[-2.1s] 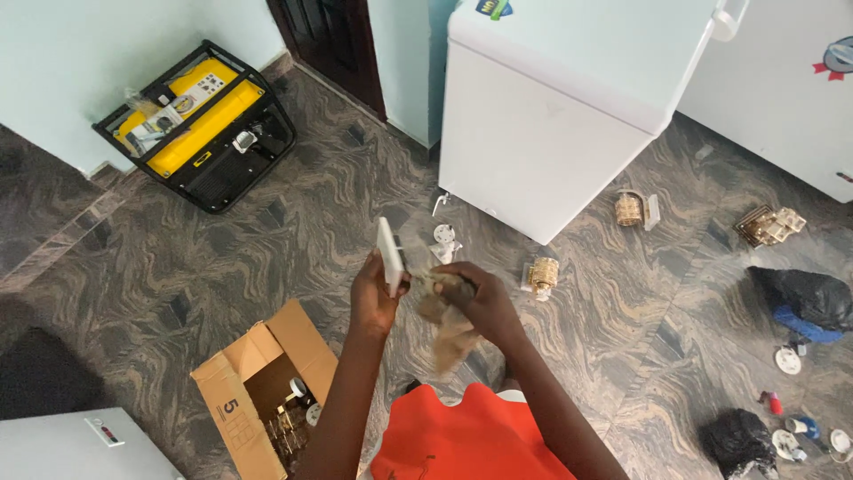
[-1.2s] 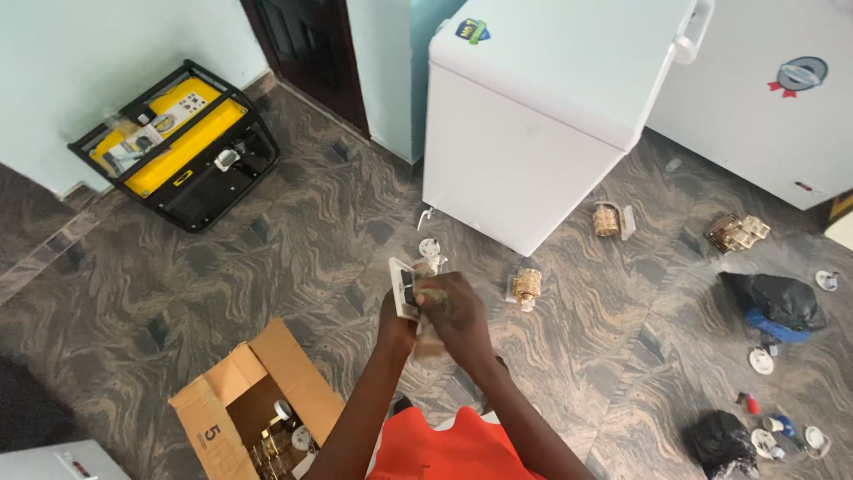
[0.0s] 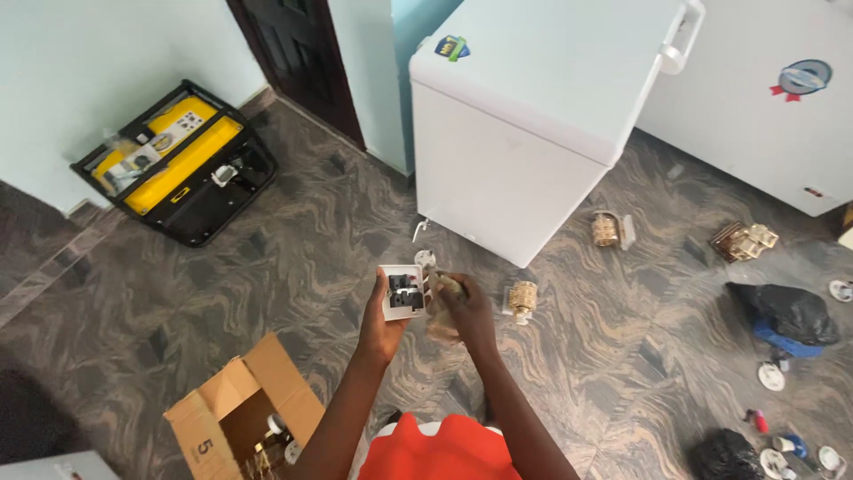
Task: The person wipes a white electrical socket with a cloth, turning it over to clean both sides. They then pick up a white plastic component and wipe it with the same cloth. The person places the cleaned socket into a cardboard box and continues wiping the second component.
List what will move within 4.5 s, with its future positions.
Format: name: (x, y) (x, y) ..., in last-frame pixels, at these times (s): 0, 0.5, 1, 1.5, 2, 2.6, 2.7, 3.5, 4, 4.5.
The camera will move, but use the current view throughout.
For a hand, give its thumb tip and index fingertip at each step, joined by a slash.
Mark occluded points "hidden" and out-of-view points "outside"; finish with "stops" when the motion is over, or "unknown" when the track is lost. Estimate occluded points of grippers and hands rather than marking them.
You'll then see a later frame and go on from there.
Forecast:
white square electrical socket: (403, 292) (401, 303) (427, 314) (418, 279) (424, 302) (417, 311) (420, 310) (424, 325) stops
beige wiping cloth: (444, 307) (433, 310) (456, 304) (439, 267) (430, 289) (442, 311) (445, 320) (464, 316) (455, 327) (459, 303)
left hand: (378, 271)/(405, 268) (373, 292)/(399, 284) (397, 315)/(413, 298) (387, 274)/(413, 254) (400, 294)/(416, 281) (387, 299)/(408, 293) (391, 296)/(411, 291) (394, 309)/(414, 301) (378, 312)/(402, 301) (385, 315)/(412, 299)
right hand: (441, 292)/(446, 281) (435, 288)/(436, 275) (449, 298)/(444, 285) (443, 270)/(435, 257) (419, 281)/(426, 265) (430, 288)/(432, 277) (427, 294)/(428, 282) (448, 301)/(454, 284) (444, 298)/(445, 294) (448, 293)/(451, 284)

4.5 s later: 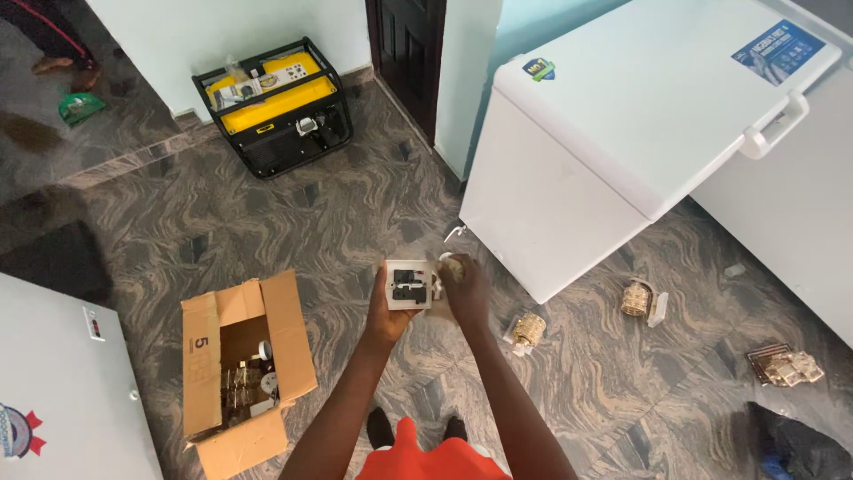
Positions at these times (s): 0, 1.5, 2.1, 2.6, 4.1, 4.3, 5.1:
white square electrical socket: (408, 284) (400, 267) (405, 266) (416, 270) (406, 274) (402, 273) (399, 271)
beige wiping cloth: (448, 280) (441, 306) (439, 298) (446, 298) (441, 296) (434, 303) (432, 316)
left hand: (379, 265)/(408, 263) (368, 253)/(399, 245) (373, 257)/(400, 247) (386, 254)/(413, 252) (372, 261)/(401, 254) (371, 261)/(396, 255) (368, 263)/(393, 252)
right hand: (441, 267)/(447, 262) (429, 283)/(432, 274) (433, 280)/(439, 273) (436, 282)/(441, 273) (444, 269)/(446, 261) (430, 282)/(434, 270) (427, 288)/(432, 276)

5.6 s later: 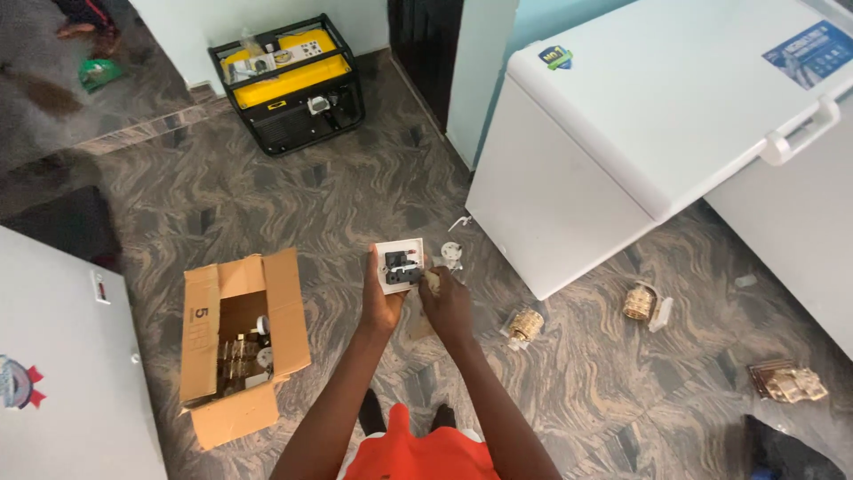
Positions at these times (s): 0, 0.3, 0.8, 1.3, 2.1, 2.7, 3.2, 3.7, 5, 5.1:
white square electrical socket: (401, 264) (405, 269) (421, 278) (421, 281) (408, 277) (427, 282) (432, 283) (429, 280) (426, 303) (431, 303)
beige wiping cloth: (426, 301) (431, 300) (438, 312) (439, 303) (446, 306) (445, 306) (454, 308) (455, 298) stops
left hand: (369, 250)/(398, 246) (374, 252)/(397, 249) (397, 257)/(414, 260) (399, 260)/(413, 264) (381, 257)/(405, 256) (407, 262)/(421, 262) (414, 260)/(430, 264) (408, 255)/(426, 258) (424, 267)/(435, 274) (428, 269)/(436, 275)
right hand: (422, 280)/(431, 273) (427, 277)/(435, 272) (438, 274)/(439, 269) (433, 272)/(439, 265) (451, 274)/(442, 271) (442, 276)/(450, 269) (447, 284)/(452, 275) (455, 273)/(453, 264) (440, 282)/(439, 268) (440, 281)/(439, 267)

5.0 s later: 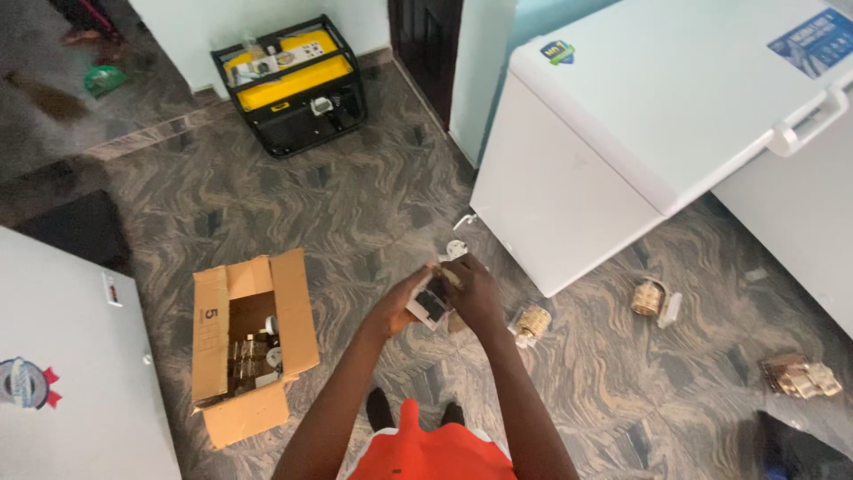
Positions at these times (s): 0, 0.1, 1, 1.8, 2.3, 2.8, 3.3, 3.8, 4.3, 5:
white square electrical socket: (429, 300) (434, 300) (434, 298) (426, 284) (425, 283) (416, 270) (420, 265) (412, 258) (422, 245) (430, 248)
beige wiping cloth: (454, 293) (455, 292) (466, 308) (463, 303) (456, 289) (420, 282) (425, 279) (423, 278) (432, 279) (444, 294)
left hand: (427, 264)/(438, 272) (431, 267)/(439, 272) (430, 266)/(443, 272) (412, 258)/(431, 264) (404, 261)/(426, 262) (401, 256)/(424, 259) (400, 247)/(426, 249) (393, 239)/(418, 239) (399, 232)/(424, 220) (418, 246)/(430, 245)
right hand: (443, 279)/(442, 265) (443, 278)/(442, 264) (453, 286)/(454, 277) (457, 276)/(462, 264) (459, 265)/(463, 259) (416, 294)/(411, 275) (418, 289)/(417, 269) (418, 290)/(411, 276) (419, 270)/(429, 257) (428, 267)/(440, 261)

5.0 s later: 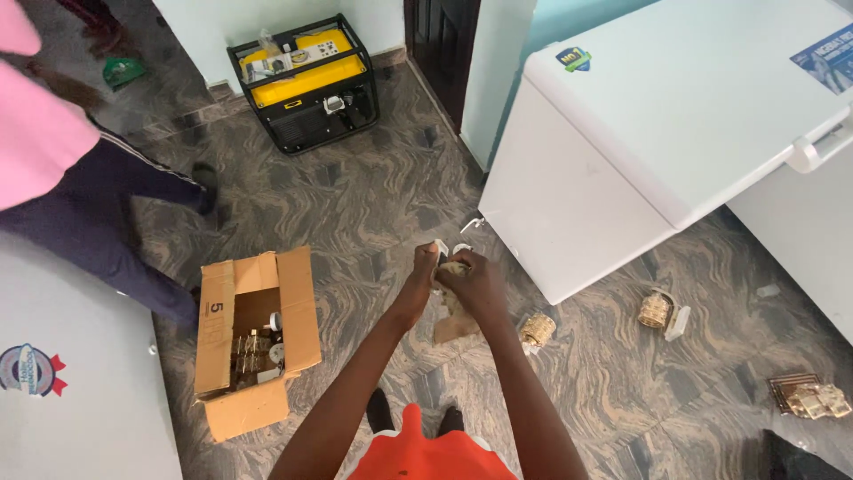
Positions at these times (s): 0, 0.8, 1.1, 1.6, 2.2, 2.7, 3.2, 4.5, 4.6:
white square electrical socket: (440, 255) (448, 252) (444, 256) (437, 248) (363, 281) (293, 280) (293, 282) (365, 275) (369, 274)
beige wiping cloth: (452, 301) (455, 297) (459, 314) (453, 297) (377, 303) (320, 301) (292, 310) (372, 306) (377, 305)
left hand: (428, 252)/(439, 251) (439, 247)/(446, 245) (436, 237)/(441, 228) (413, 230)/(436, 222) (338, 272)/(360, 268) (263, 277)/(287, 271) (263, 275)/(290, 275) (339, 256)/(371, 266) (343, 254)/(377, 265)
right hand: (437, 273)/(449, 268) (444, 267)/(455, 259) (439, 289)/(450, 278) (448, 270)/(459, 268) (365, 290)/(377, 281) (320, 282)/(332, 274) (287, 291)/(306, 283) (377, 284)/(385, 275) (384, 282)/(390, 274)

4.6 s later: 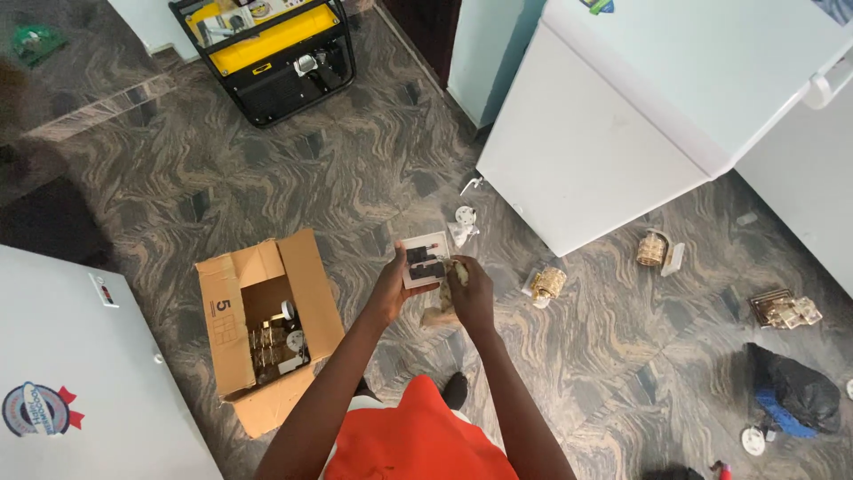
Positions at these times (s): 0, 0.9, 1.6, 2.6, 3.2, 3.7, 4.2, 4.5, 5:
white square electrical socket: (425, 260) (438, 250) (442, 249) (445, 248) (443, 249) (442, 249) (431, 250) (410, 261) (422, 264)
beige wiping cloth: (448, 293) (460, 284) (463, 285) (463, 284) (463, 288) (463, 289) (466, 291) (453, 308) (454, 322)
left hand: (397, 243)/(428, 249) (411, 235)/(437, 240) (417, 232)/(441, 241) (420, 229)/(446, 238) (417, 232)/(444, 238) (416, 235)/(443, 239) (402, 238)/(426, 239) (377, 231)/(410, 231) (392, 226)/(424, 219)
right hand: (450, 268)/(454, 258) (464, 262)/(467, 250) (467, 261)/(470, 251) (471, 262)/(474, 251) (470, 261)/(474, 251) (469, 262)/(472, 252) (462, 270)/(466, 261) (442, 296)/(439, 283) (449, 283)/(441, 278)

